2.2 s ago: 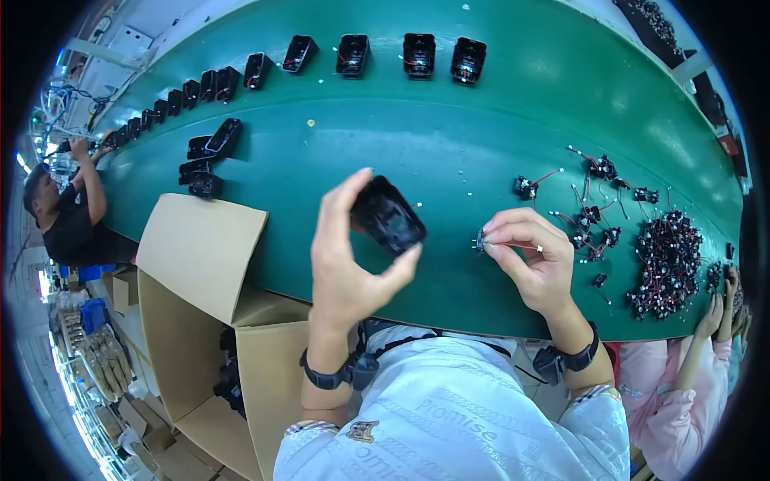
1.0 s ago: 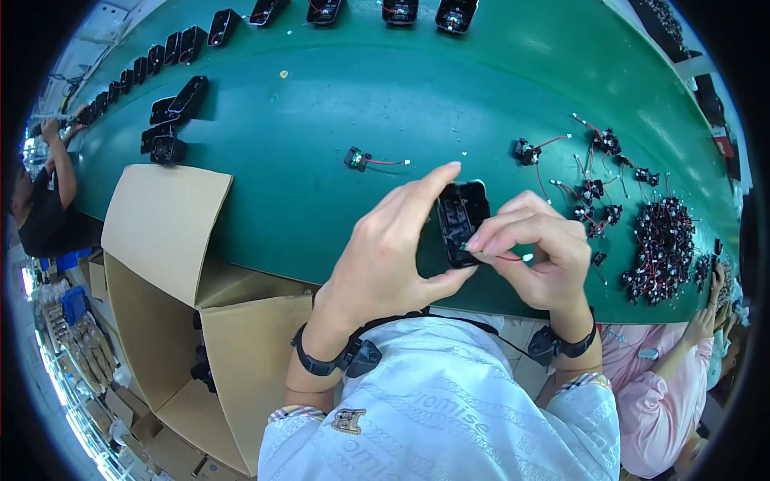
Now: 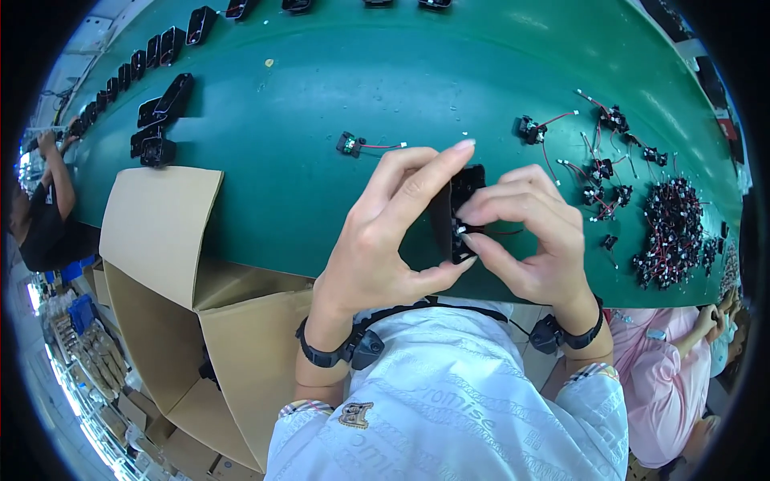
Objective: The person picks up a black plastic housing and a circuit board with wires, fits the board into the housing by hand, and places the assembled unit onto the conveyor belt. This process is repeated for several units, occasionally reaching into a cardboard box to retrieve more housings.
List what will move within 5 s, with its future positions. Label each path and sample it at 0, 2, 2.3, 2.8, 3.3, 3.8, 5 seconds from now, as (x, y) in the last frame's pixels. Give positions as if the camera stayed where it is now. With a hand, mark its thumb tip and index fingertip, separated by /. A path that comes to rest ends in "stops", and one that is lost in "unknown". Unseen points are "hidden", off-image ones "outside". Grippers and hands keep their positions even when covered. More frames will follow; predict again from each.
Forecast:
black plastic housing: (457, 212) (483, 211) (486, 207) (476, 199) (496, 209) (465, 197) outside
small circuit board with wires: (460, 228) (471, 232) (469, 224) (463, 214) (483, 221) hidden hidden
left hand: (453, 257)/(463, 152) (477, 254)/(496, 163) (483, 277)/(473, 143) (475, 243)/(472, 148) (487, 246)/(503, 151) (480, 248)/(449, 111) (197, 86)/(172, 76)
right hand: (469, 236)/(475, 225) (491, 234)/(495, 219) (517, 250)/(524, 186) (487, 242)/(481, 152) (487, 231)/(474, 164) (493, 245)/(493, 219) (449, 26)/outside

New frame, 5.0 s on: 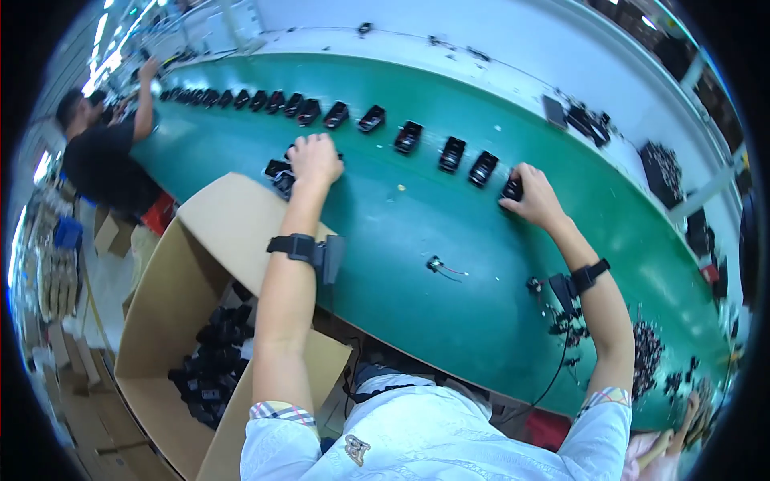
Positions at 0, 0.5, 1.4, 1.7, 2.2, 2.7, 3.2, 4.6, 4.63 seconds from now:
black plastic housing: (514, 188) (488, 171) stops
black plastic housing: hidden (377, 171) (415, 243) (452, 303) (475, 303) (481, 298) (498, 289) (518, 188) (521, 190)
small circuit board with wires: (434, 263) (434, 263) (456, 281) (465, 319) (466, 325) (470, 310) hidden hidden hidden
left hand: (334, 161)/(320, 139) (372, 176)/(375, 160) (421, 267)/(419, 252) (457, 331)/(452, 301) (478, 338)/(498, 263) (481, 330)/(503, 257) (509, 333)/(520, 259) (333, 170)/(306, 149) (330, 164)/(304, 144)
right hand: (505, 204)/(516, 177) (533, 294)/(532, 279) (465, 290)/(465, 282) (475, 324)/(478, 314) (479, 337)/(480, 323) (484, 328)/(480, 310) (507, 328)/(501, 312) (512, 206)/(528, 194) (519, 207)/(535, 193)

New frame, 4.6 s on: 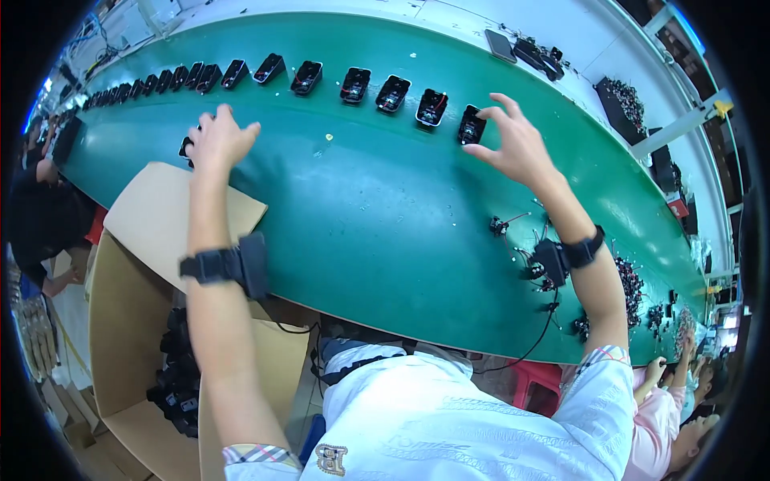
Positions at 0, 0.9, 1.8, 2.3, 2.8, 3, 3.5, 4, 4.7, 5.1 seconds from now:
black plastic housing: hidden (388, 203) (452, 242) (471, 248) (469, 266) (476, 264) (484, 251) (475, 253) (479, 262) (474, 262)
small circuit board with wires: (498, 226) (481, 246) (507, 225) (505, 235) (503, 253) (510, 257) (497, 258) (489, 262) hidden hidden
left hand: (252, 130)/(222, 115) (376, 244)/(390, 187) (470, 251)/(468, 205) (465, 270)/(476, 243) (478, 288)/(483, 264) (477, 292)/(486, 246) (487, 285)/(487, 217) (474, 287)/(483, 214) (478, 290)/(489, 224) (479, 283)/(488, 214)
right hand: (473, 146)/(490, 129) (491, 248)/(491, 233) (504, 234)/(506, 231) (498, 249)/(506, 241) (491, 274)/(496, 264) (496, 282)/(503, 272) (479, 281)/(492, 277) (480, 281)/(489, 275) (478, 282)/(482, 272) (482, 280)/(483, 267)

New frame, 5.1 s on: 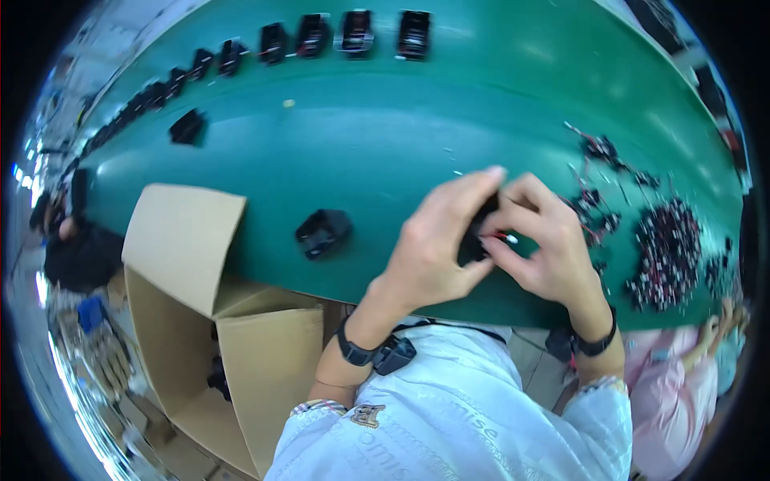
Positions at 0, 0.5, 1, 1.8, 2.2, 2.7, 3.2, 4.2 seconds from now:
black plastic housing: (478, 231) (483, 240) (487, 254) (474, 247) (461, 248) (477, 243) (466, 235) (417, 36)
black plastic housing: (324, 233) (324, 233) (324, 233) (324, 233) (324, 233) (324, 233) (324, 233) (338, 239)
small circuit board with wires: hidden hidden hidden (475, 262) (463, 267) (471, 259) (457, 248) hidden
left hand: (497, 250)/(490, 162) (507, 276)/(499, 165) (512, 310)/(507, 176) (489, 314)/(478, 182) (480, 309)/(472, 190) (486, 303)/(488, 201) (477, 295)/(466, 178) (360, 232)/(338, 205)
right hand: (498, 248)/(497, 233) (513, 247)/(512, 239) (511, 260)/(514, 253) (491, 262)/(493, 256) (483, 269)/(479, 255) (487, 272)/(487, 261) (491, 284)/(470, 242) (514, 119)/(500, 89)

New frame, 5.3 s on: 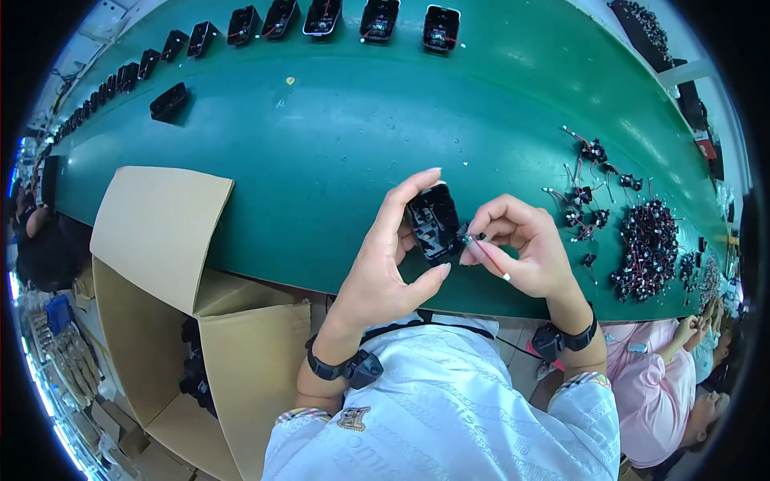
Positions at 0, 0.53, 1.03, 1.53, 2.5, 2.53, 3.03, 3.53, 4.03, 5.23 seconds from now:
black plastic housing: (434, 224) (439, 231) (451, 229) (460, 230) (493, 35) (497, 36) (471, 39) stops
black plastic housing: (170, 102) (170, 102) (170, 102) (170, 102) (170, 102) (170, 102) (170, 102) (189, 131) (402, 185) (436, 211)
small circuit board with wires: (469, 238) (455, 249) (452, 248) hidden hidden hidden hidden hidden hidden hidden
tangled bunch of wired circuit boards: hidden hidden hidden hidden hidden hidden hidden hidden (580, 210) (520, 183)
left hand: (448, 269)/(427, 171) (454, 285)/(435, 179) (464, 287)/(460, 182) (487, 285)/(453, 154) (428, 197)/(404, 154) (427, 196)/(404, 154) (399, 163)/(371, 126) (214, 81)/(190, 81) (418, 206)/(397, 141) (447, 237)/(443, 170)
right hand: (480, 241)/(473, 227) (470, 253)/(473, 244) (465, 252)/(464, 240) (496, 277)/(473, 250) (489, 51)/(506, 54) (487, 51)/(505, 54) (504, 70)/(522, 47) (567, 214)/(582, 180) (578, 216)/(589, 191) (541, 188)/(534, 172)

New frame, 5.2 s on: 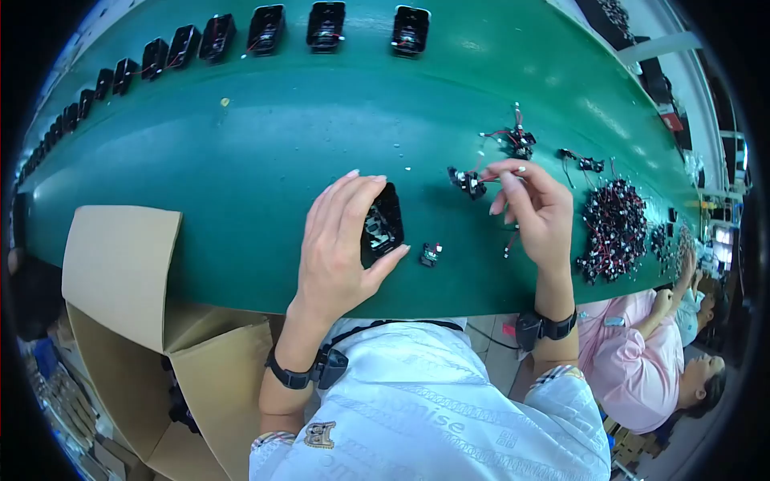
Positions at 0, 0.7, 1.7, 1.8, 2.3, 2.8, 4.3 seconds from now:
black plastic housing: (381, 220) (381, 226) (380, 226) (384, 230) (394, 243) (396, 255) (412, 129)
small circuit board with wires: (430, 254) (421, 263) (418, 254) (419, 254) (395, 256) (395, 268) hidden
tangled bunch of wired circuit boards: (467, 183) (400, 180) stops
left hand: (396, 245)/(381, 180) (398, 251)/(370, 177) (401, 258)/(365, 180) (404, 259)/(370, 180) (416, 277)/(372, 181) (416, 290)/(396, 196) (414, 259)/(325, 161)
right hand: (492, 184)/(484, 168) (427, 268)/(426, 254) (431, 262)/(432, 252) (427, 256)/(429, 246) (414, 256)/(412, 248) (408, 266)/(406, 258) (451, 182)/(434, 182)

